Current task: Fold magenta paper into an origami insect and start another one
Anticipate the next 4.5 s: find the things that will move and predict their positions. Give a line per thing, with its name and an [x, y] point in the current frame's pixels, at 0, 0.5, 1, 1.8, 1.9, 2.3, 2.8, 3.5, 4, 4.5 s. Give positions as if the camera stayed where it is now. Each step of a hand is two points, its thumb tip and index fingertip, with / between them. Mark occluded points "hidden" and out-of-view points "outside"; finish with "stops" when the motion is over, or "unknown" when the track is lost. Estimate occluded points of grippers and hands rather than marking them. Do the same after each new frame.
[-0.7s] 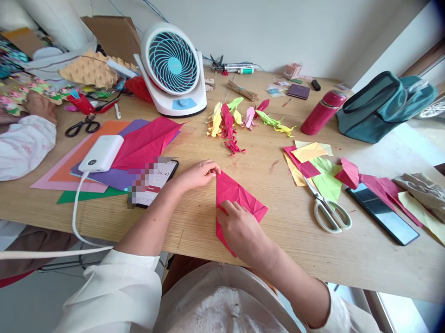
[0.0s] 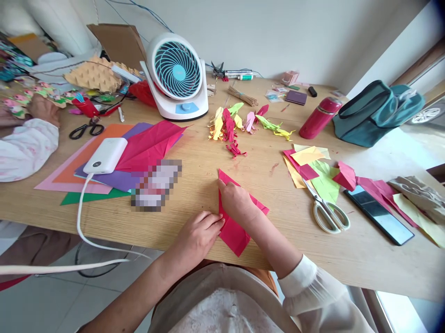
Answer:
folded magenta paper: [238, 212] [238, 212] [238, 212] [239, 207] [239, 206] [239, 207] [238, 215] [257, 193] [264, 180] [264, 185]
left hand: [220, 229]/[229, 223] [218, 229]/[230, 223] [213, 212]/[223, 213] [210, 182]/[223, 178] [211, 182]/[223, 178] [213, 181]/[224, 179] [231, 194]/[231, 179] [239, 172]/[234, 172] [243, 160]/[243, 164] [240, 169]/[249, 174]
right hand: [227, 194]/[221, 185] [225, 182]/[220, 172] [227, 198]/[221, 191] [234, 232]/[221, 217] [236, 243]/[221, 223] [235, 263]/[223, 252] [253, 214]/[246, 216] [271, 181]/[264, 168] [267, 188]/[264, 171] [273, 184]/[266, 172]

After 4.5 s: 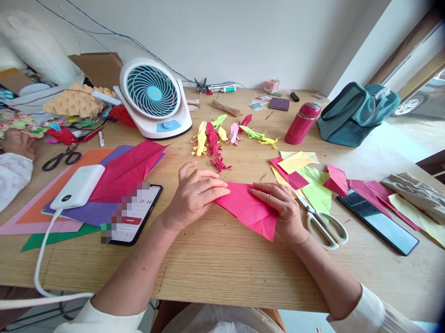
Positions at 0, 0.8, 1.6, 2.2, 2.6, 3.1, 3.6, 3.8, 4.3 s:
folded magenta paper: [248, 206] [235, 180] [235, 189] [239, 192] [255, 226] [268, 273] [229, 211] [229, 221] [232, 244]
left hand: [219, 191]/[229, 195] [220, 184]/[220, 182] [226, 189]/[225, 190] [225, 192]/[232, 195] [236, 201]/[238, 198] [249, 226]/[244, 221] [209, 204]/[203, 194] [210, 221]/[216, 212] [204, 245]/[223, 245]
right hand: [259, 203]/[249, 191] [267, 189]/[265, 181] [254, 196]/[258, 206] [263, 191]/[262, 193] [261, 194]/[255, 192] [246, 226]/[242, 223] [276, 201]/[273, 187] [260, 232]/[245, 212] [260, 267]/[242, 252]

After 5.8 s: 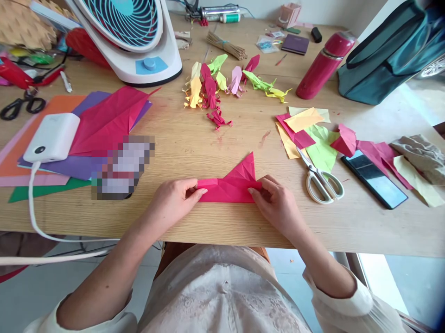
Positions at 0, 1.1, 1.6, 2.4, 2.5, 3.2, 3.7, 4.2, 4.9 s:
left hand: [202, 191]/[194, 200] [201, 186]/[205, 178] [218, 216]/[237, 200] stops
right hand: [252, 190]/[265, 200] [250, 189]/[249, 179] [255, 188]/[252, 178] [262, 218]/[254, 199] [262, 219]/[254, 199] [261, 218]/[253, 200] [252, 223]/[249, 203] [244, 224]/[243, 201] [245, 224]/[247, 201]

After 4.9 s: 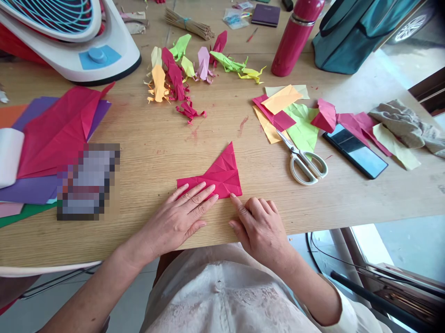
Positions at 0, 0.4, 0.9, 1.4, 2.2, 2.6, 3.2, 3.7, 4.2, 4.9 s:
left hand: [203, 218]/[219, 196] [204, 219]/[219, 196] [204, 218]/[220, 197] [204, 218]/[220, 197] [204, 218]/[220, 197] [204, 218]/[219, 197] [189, 209]/[204, 190] [178, 199]/[193, 194] [172, 204]/[193, 198] [161, 212]/[184, 201]
right hand: [231, 221]/[231, 196] [231, 221]/[230, 196] [230, 222]/[230, 195] [229, 221]/[233, 193] [230, 221]/[234, 195] [231, 220]/[236, 195] [240, 213]/[236, 197] stops

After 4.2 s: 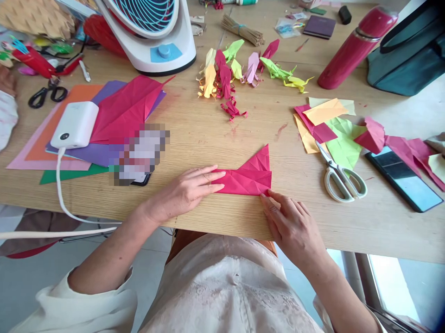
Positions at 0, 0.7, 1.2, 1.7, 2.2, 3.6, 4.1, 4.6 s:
left hand: [207, 189]/[227, 187] [198, 193]/[218, 189] [211, 207]/[231, 187] [242, 220]/[250, 193] [243, 223]/[248, 193] [245, 238]/[243, 199] [241, 238]/[241, 200] [203, 215]/[204, 190]
right hand: [271, 212]/[262, 198] [270, 212]/[261, 197] [270, 212]/[260, 197] [272, 211]/[261, 195] [271, 211]/[258, 195] [258, 215]/[250, 195] [257, 214]/[248, 195] [254, 214]/[245, 195]

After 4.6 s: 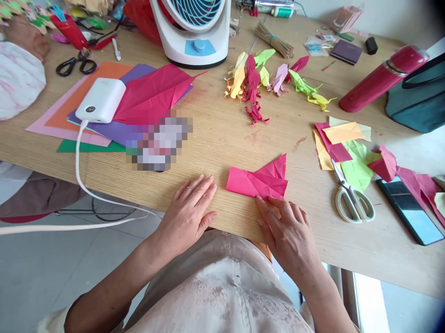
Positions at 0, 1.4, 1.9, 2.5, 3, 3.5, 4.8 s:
folded magenta paper: [261, 180] [261, 181] [260, 180] [261, 181] [261, 180] [261, 181] [251, 210]
left hand: [215, 210]/[219, 186] [231, 217]/[231, 191] [234, 216]/[232, 192] [227, 210]/[233, 191] [225, 208]/[232, 191] [223, 209]/[233, 191] [244, 185]/[235, 187]
right hand: [264, 218]/[258, 198] [261, 219]/[257, 198] [254, 216]/[251, 197] [241, 215]/[238, 192] [257, 219]/[260, 197] [281, 210]/[274, 196] [278, 238]/[267, 241]

